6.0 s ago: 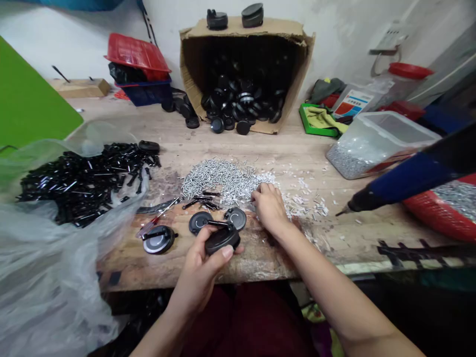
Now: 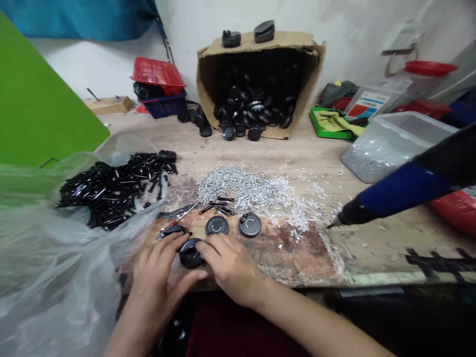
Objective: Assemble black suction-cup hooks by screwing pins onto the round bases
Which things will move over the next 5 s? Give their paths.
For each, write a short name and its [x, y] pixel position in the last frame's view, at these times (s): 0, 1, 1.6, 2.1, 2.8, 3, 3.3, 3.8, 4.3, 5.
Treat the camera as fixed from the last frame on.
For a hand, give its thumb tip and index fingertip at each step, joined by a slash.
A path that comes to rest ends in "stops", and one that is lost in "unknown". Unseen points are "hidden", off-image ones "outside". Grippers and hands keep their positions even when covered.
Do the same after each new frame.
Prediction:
round black suction-cup base: [250, 225] [250, 225] [250, 225] [250, 225] [250, 225] [250, 225] [250, 225] [250, 225] [248, 230] [258, 241]
black plastic hook pin: hidden hidden [245, 206] [251, 243] [254, 243] [256, 246] [258, 249] [252, 250] [237, 233] [263, 239]
left hand: [199, 269]/[190, 237] [227, 197]/[228, 200] [242, 212]/[243, 198] [253, 246]/[253, 235] [255, 250]/[256, 235] [255, 257]/[259, 239] [255, 257]/[260, 242] [256, 253]/[256, 251] [241, 238]/[241, 234] [260, 245]/[263, 239]
right hand: [201, 262]/[196, 250] [284, 199]/[281, 200] [283, 204]/[277, 204] [277, 222]/[274, 227] [261, 242]/[262, 244] [261, 247]/[266, 244] [264, 249]/[266, 247] [258, 239]/[261, 230] [251, 221]/[250, 225] [267, 243]/[260, 235]

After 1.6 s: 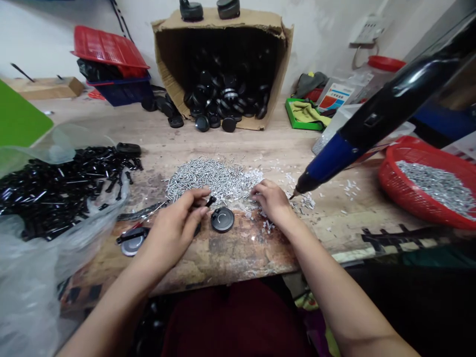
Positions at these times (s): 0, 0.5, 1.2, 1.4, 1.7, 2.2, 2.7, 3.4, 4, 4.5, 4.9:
round black suction-cup base: [222, 219] [222, 219] [222, 219] [222, 219] [222, 219] [222, 219] [219, 227] [229, 237] stops
black plastic hook pin: [209, 202] [216, 240] [219, 240] [220, 244] [221, 247] [217, 248] [205, 231] [234, 235] stops
left hand: [206, 210]/[208, 194] [218, 244]/[220, 231] [219, 248]/[222, 232] [218, 255]/[224, 236] [217, 256]/[224, 239] [220, 250]/[223, 248] [208, 236]/[209, 232] [230, 240]/[234, 234] [229, 242]/[234, 229] [230, 241]/[234, 245] [222, 244]/[232, 237]
right hand: [255, 197]/[250, 197] [249, 215]/[246, 220] [224, 239]/[225, 241] [225, 244]/[229, 240] [227, 246]/[228, 245] [223, 236]/[228, 226] [221, 216]/[221, 221] [237, 238]/[230, 230] [237, 237]/[231, 232] stops

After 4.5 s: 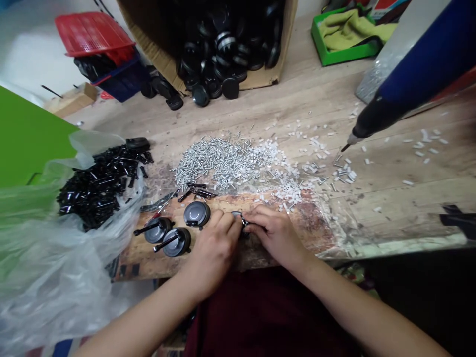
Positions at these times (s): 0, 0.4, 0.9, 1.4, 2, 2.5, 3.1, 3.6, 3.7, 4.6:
round black suction-cup base: [239, 224] [236, 226] [234, 230] [234, 250] [233, 247] [257, 215] [250, 217] [244, 228] [242, 230] [244, 240]
black plastic hook pin: [242, 221] [239, 223] [232, 221] [226, 238] [225, 235] [256, 218] [253, 226] [247, 248] [244, 251] [251, 253]
left hand: [237, 231]/[243, 234] [229, 234]/[240, 224] [228, 230]/[233, 220] [225, 245]/[231, 237] [222, 244]/[227, 232] [220, 193]/[223, 193] [223, 191]/[222, 195] [240, 226]/[240, 226] [238, 227]/[239, 228] [236, 254]/[250, 235]
right hand: [245, 225]/[237, 222] [244, 226]/[238, 224] [248, 228]/[242, 205] [222, 274]/[225, 232] [227, 267]/[232, 221] [264, 220]/[262, 197] [260, 220]/[257, 198] [254, 231]/[249, 211] [253, 234]/[247, 212] [252, 242]/[244, 222]

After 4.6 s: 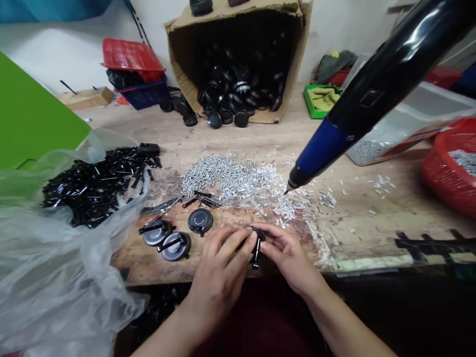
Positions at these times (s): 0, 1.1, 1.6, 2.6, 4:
round black suction-cup base: [254, 241] [237, 242] [199, 226] [201, 233] [241, 253]
black plastic hook pin: [257, 255] [234, 238] [190, 217] [196, 222] [236, 240]
left hand: [242, 256]/[258, 237] [241, 246]/[238, 221] [207, 226]/[204, 211] [212, 234]/[207, 215] [260, 259]/[247, 233]
right hand: [257, 245]/[252, 227] [240, 238]/[238, 226] [214, 175]/[213, 181] [212, 221]/[207, 226] [257, 242]/[252, 243]

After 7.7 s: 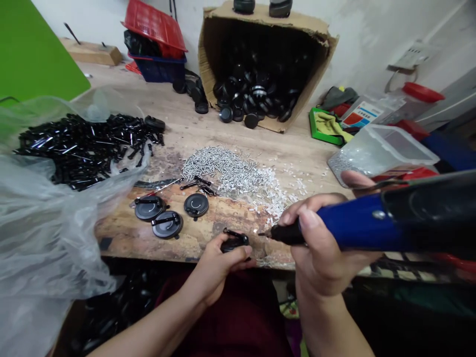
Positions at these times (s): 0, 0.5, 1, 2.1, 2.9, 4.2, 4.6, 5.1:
blue and black electric screwdriver: [387, 220] [377, 138] stops
round black suction-cup base: [234, 243] [223, 251] [202, 225] stops
black plastic hook pin: [234, 233] [221, 236] hidden [199, 225] stops
black plastic hook pin: hidden hidden hidden hidden [223, 198] [211, 212] [212, 215] [218, 217]
left hand: [253, 249]/[243, 242] [236, 254]/[235, 238] [200, 236]/[196, 208] [214, 190]/[213, 195] [225, 186]/[227, 188] [208, 224]/[214, 208] [211, 225]/[216, 212] [213, 228]/[219, 210]
right hand: [301, 210]/[344, 178] [231, 237]/[224, 238] [205, 227]/[202, 223] [265, 214]/[261, 215] [242, 198]/[239, 198] [222, 218]/[214, 212] [222, 219]/[219, 211] [222, 219]/[222, 215]

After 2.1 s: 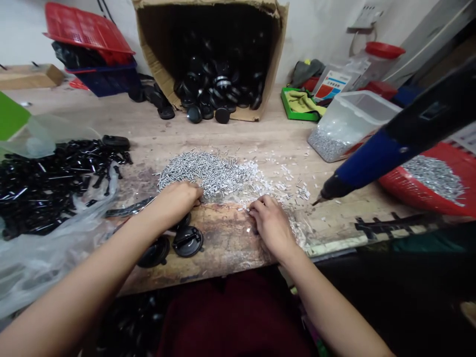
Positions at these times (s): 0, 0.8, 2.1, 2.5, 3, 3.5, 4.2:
black plastic hook pin: hidden [195, 213] [183, 233] [187, 235] [194, 235] [191, 231] [193, 281]
left hand: [195, 200]/[195, 205] [194, 199]/[199, 199] [186, 245]/[187, 227] [189, 246]/[190, 231] [193, 248]/[193, 228] [186, 241]/[186, 232] [192, 287]/[198, 278]
right hand: [254, 212]/[250, 213] [214, 209]/[211, 209] [197, 237]/[184, 234] [200, 236]/[190, 231] [199, 236]/[197, 232] [208, 232]/[203, 231] [203, 283]/[187, 275]

